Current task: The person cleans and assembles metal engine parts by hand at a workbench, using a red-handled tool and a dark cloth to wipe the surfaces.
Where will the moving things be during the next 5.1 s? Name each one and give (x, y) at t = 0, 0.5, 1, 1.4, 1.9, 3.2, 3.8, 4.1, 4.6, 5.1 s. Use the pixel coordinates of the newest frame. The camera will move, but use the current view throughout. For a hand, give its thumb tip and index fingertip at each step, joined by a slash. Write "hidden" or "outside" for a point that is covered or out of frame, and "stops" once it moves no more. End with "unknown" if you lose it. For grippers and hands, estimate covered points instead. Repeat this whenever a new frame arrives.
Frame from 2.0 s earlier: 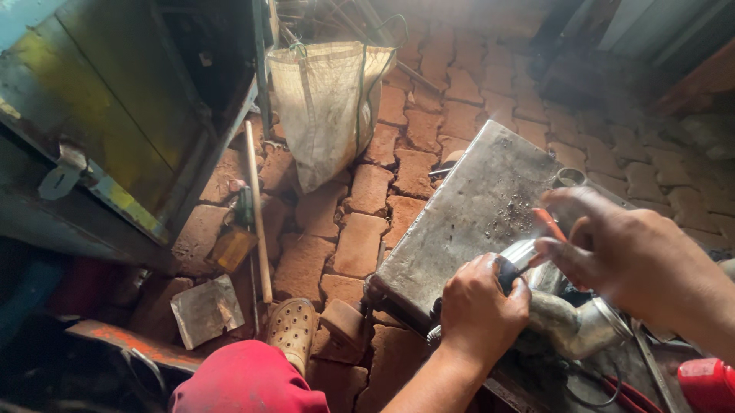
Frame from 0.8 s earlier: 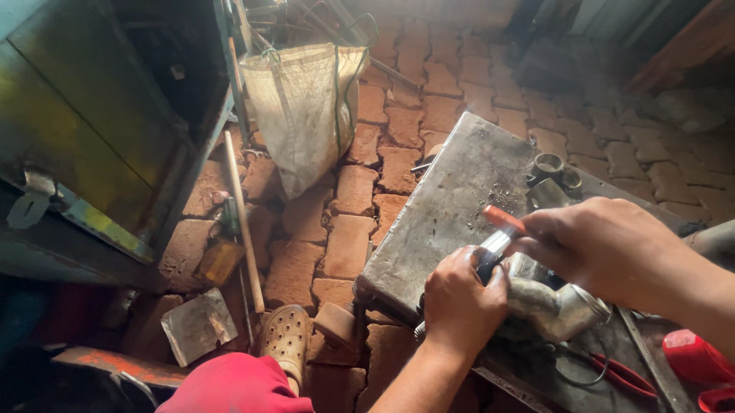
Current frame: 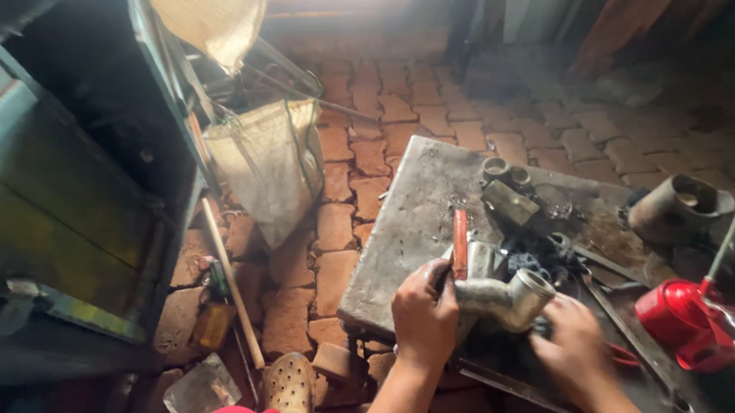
red T-handle hex key: (461, 243) (446, 240) (432, 237) (464, 251) (464, 251) (477, 266) (459, 256) (455, 243) (454, 238) (448, 228)
dark grey-green cloth: (541, 328) (489, 251) (463, 236) (491, 192) (474, 136) hidden (395, 235) hidden hidden hidden
left hand: (448, 273)/(450, 263) (451, 280)/(449, 279) (452, 280)/(449, 278) (450, 280)/(449, 272) (450, 280)/(448, 270) (449, 267)/(436, 253) (483, 273)/(431, 247) (497, 283)/(445, 264) (495, 305)/(438, 261) (503, 313)/(441, 257)
right hand: (535, 329)/(542, 305) (483, 264)/(458, 235) (448, 258)/(468, 252) (470, 227)/(457, 211) (465, 131)/(454, 149) (444, 265)/(451, 244) (444, 246)/(447, 239) (439, 244)/(461, 241) (439, 232)/(453, 235) (446, 223)/(460, 230)

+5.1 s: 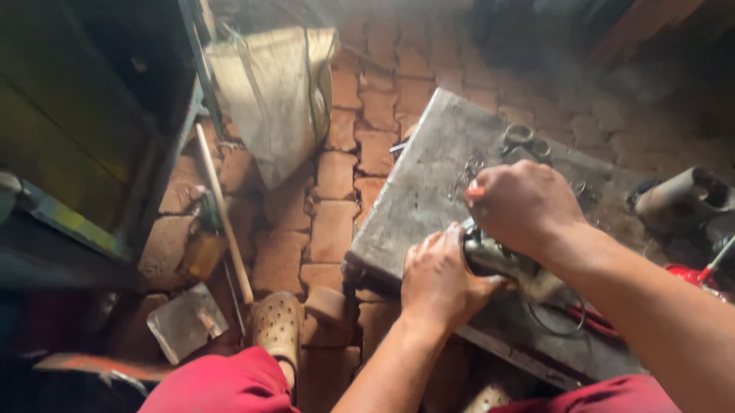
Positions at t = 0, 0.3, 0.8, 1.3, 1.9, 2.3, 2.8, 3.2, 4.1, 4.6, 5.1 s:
red T-handle hex key: (475, 192) (494, 188) (496, 206) (491, 199) (508, 198) (497, 200) (514, 213) (502, 207) (501, 217) (542, 178) (466, 197)
dark grey-green cloth: hidden hidden hidden hidden hidden hidden hidden hidden (488, 212) (533, 187) (495, 231)
metal pump assembly with gear and bent pipe: (505, 260) (499, 250) (495, 244) (493, 240) (490, 232) (490, 234) (492, 237) (488, 235) (495, 263) (501, 262) (503, 270)
left hand: (516, 283)/(460, 220) (508, 278)/(465, 215) (504, 268)/(456, 214) (504, 262)/(454, 205) (499, 253)/(451, 207) (458, 236)/(445, 216) (455, 235)/(443, 216) (454, 234)/(441, 216) (462, 246)/(456, 227) (460, 252)/(454, 229) (459, 251)/(450, 231)
right hand: (476, 185)/(487, 196) (477, 180)/(494, 190) (476, 201)/(492, 198) (472, 191)/(483, 188) (484, 195)/(496, 195) (476, 203)/(489, 190) (493, 192)/(493, 193) (479, 203)/(485, 197) (480, 205)/(496, 201) (503, 156)/(515, 166) (475, 220)/(467, 205)

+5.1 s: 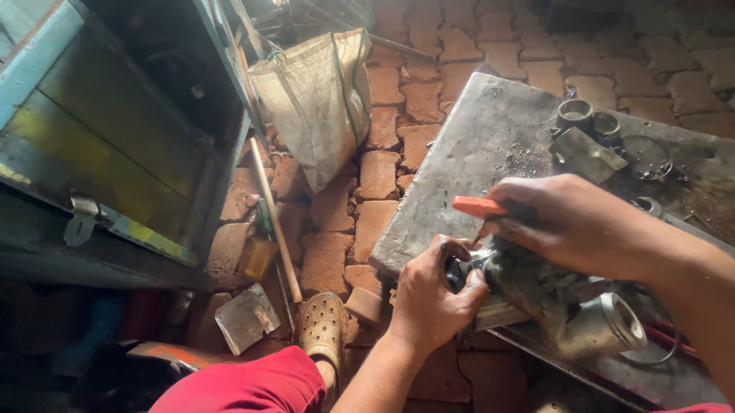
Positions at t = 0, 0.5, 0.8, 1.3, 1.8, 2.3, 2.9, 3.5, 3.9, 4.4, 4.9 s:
red T-handle hex key: (487, 209) (484, 239) (475, 238) (473, 235) (477, 222) (473, 218) (457, 242) (461, 234) (465, 227) (470, 235) (475, 242)
dark grey-green cloth: (524, 247) (531, 273) (526, 286) (515, 286) (599, 321) (698, 296) outside outside outside (732, 311) (707, 307)
left hand: (479, 271)/(470, 248) (480, 272)/(477, 245) (480, 274)/(475, 255) (452, 225)/(463, 221) (502, 236)/(487, 220) (513, 304)/(532, 268) (496, 210)/(473, 210) (525, 278)/(516, 276) (463, 227)/(466, 222) (493, 255)/(506, 253) (474, 231)/(454, 211)
right hand: (497, 235)/(491, 217) (498, 257)/(461, 233) (493, 261)/(463, 234) (492, 256)/(462, 207) (567, 268)/(552, 230) (693, 245)/(685, 212) outside/(734, 203) outside outside (706, 264)/(696, 218) (683, 262)/(673, 222)

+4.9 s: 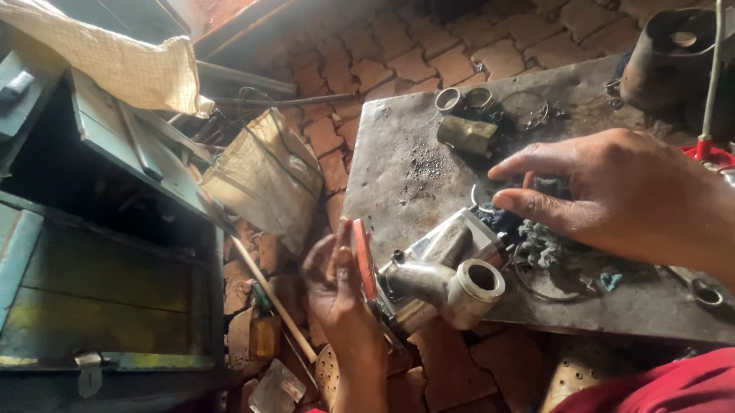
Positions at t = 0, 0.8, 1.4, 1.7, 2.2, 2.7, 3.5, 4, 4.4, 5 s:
red T-handle hex key: (363, 258) (365, 243) (363, 254) (367, 254) (367, 259) (371, 227) (357, 261) (360, 247) (367, 253) (371, 240)
dark grey-green cloth: (542, 233) (538, 233) (543, 232) (543, 230) (548, 234) (546, 236) (556, 239) (553, 239) (542, 238) (530, 237)
left hand: (349, 253)/(342, 240) (391, 244)/(378, 221) (371, 294)/(360, 281) (340, 266)/(331, 241) (356, 256)/(338, 236) (377, 241)/(371, 196) (375, 287)/(343, 242) (381, 256)/(357, 224) (371, 276)/(367, 231) (374, 244)/(372, 230)

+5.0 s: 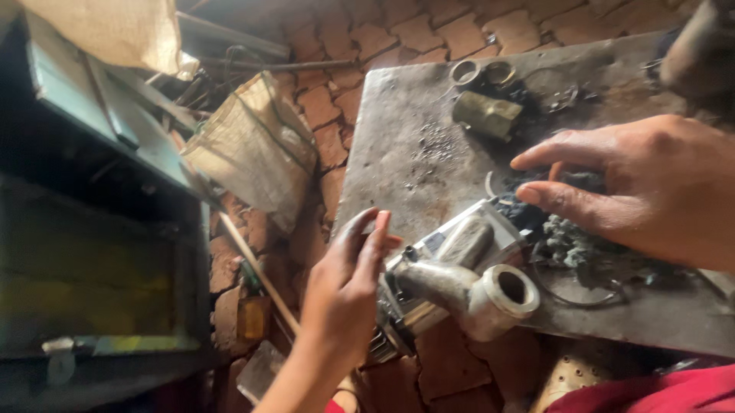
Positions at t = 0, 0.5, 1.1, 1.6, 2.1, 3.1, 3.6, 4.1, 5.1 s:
red T-handle hex key: (381, 227) (393, 236) (366, 256) (346, 272) (357, 263) (370, 254) stops
dark grey-green cloth: (567, 235) (560, 242) (355, 289) (371, 273) (383, 269) (415, 258) (484, 152) (451, 239) (440, 293)
metal pump assembly with gear and bent pipe: (443, 283) (443, 283) (420, 319) (423, 309) (429, 314) (450, 276) (437, 284) (435, 288) (428, 281)
left hand: (387, 234)/(383, 216) (396, 250)/(397, 220) (398, 334)/(345, 267) (420, 327)/(358, 266) (427, 328)/(360, 271) (419, 327)/(362, 270) (423, 323)/(354, 265) (422, 324)/(347, 265) (420, 325)/(353, 274)
right hand: (521, 203)/(524, 167) (501, 209)/(497, 172) (312, 288)/(338, 261) (344, 287)/(366, 257) (369, 275)/(376, 231) (426, 315)/(409, 285) (473, 222)/(469, 204) (477, 255)/(467, 241) (453, 329)/(449, 305)

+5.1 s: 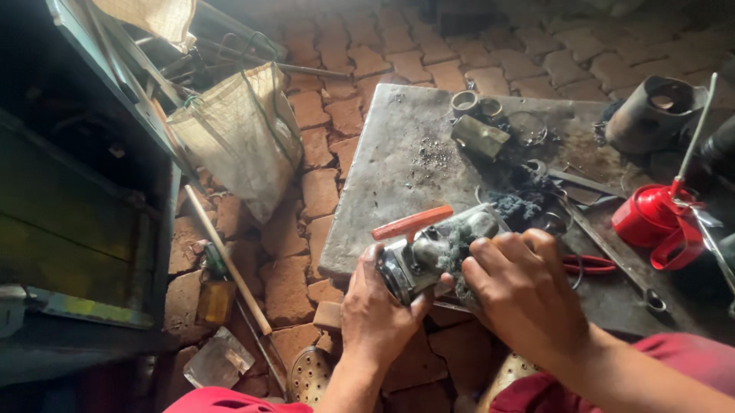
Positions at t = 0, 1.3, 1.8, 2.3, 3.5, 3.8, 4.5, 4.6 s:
red T-handle hex key: (412, 224) (412, 224) (412, 224) (389, 228) (518, 110) (499, 117) (523, 111) (522, 109)
dark grey-green cloth: (463, 255) (449, 247) (416, 270) (362, 241) (430, 224) (433, 224) (417, 250) (429, 267)
metal pump assembly with gear and bent pipe: (442, 252) (441, 252) (453, 248) (428, 275) (461, 258) stops
left hand: (430, 290)/(375, 242) (429, 292)/(364, 229) (388, 298)/(372, 263) (363, 246)/(355, 241) (436, 236)/(424, 218) (444, 218)/(424, 227) (412, 287)/(412, 263) (426, 312)/(430, 288)
right hand: (471, 285)/(469, 264) (458, 283)/(468, 239) (415, 304)/(423, 267) (402, 221)/(389, 208) (503, 123)/(518, 113) (487, 129)/(496, 117) (516, 124)/(517, 114) (517, 121)/(517, 114)

